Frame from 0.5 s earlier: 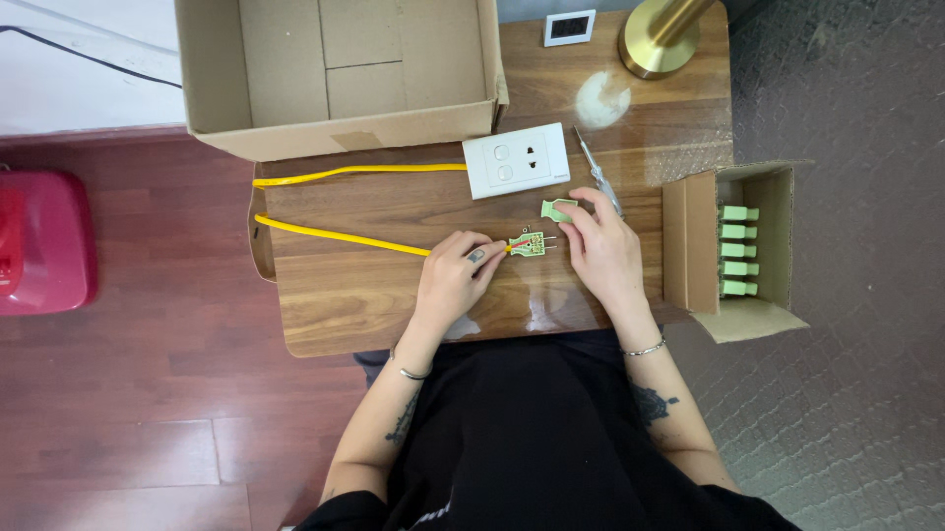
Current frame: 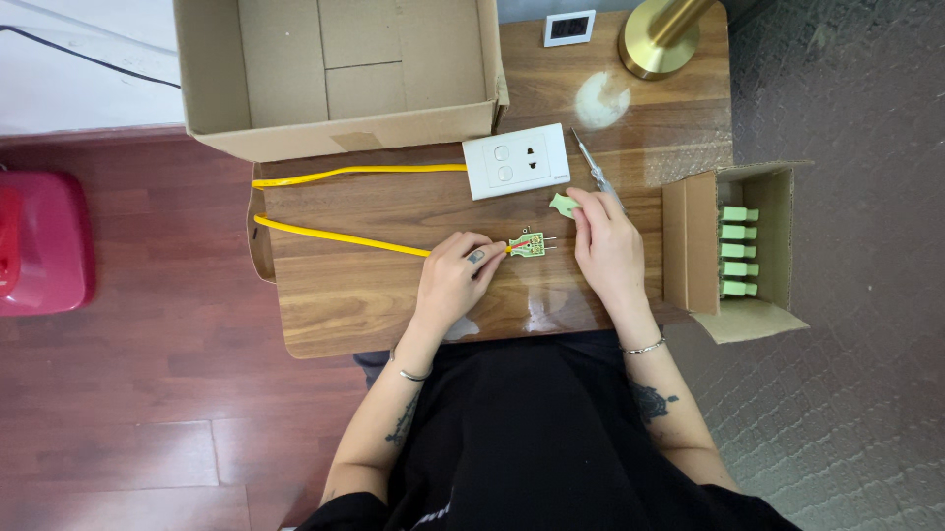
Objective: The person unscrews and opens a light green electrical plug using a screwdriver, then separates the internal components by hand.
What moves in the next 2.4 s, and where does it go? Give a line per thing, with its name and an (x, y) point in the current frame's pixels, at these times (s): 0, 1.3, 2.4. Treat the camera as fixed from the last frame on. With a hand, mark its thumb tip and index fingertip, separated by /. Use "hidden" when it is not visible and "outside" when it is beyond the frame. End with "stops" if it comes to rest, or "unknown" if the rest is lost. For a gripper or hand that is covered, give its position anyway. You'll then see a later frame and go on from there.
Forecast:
light green plug cover: (564, 205) (527, 244) (531, 245)
left hand: (498, 253)/(505, 248) (497, 253)/(504, 249) (518, 252)/(515, 258)
right hand: (577, 210)/(568, 193) (534, 257)/(531, 233) (534, 256)/(535, 252)

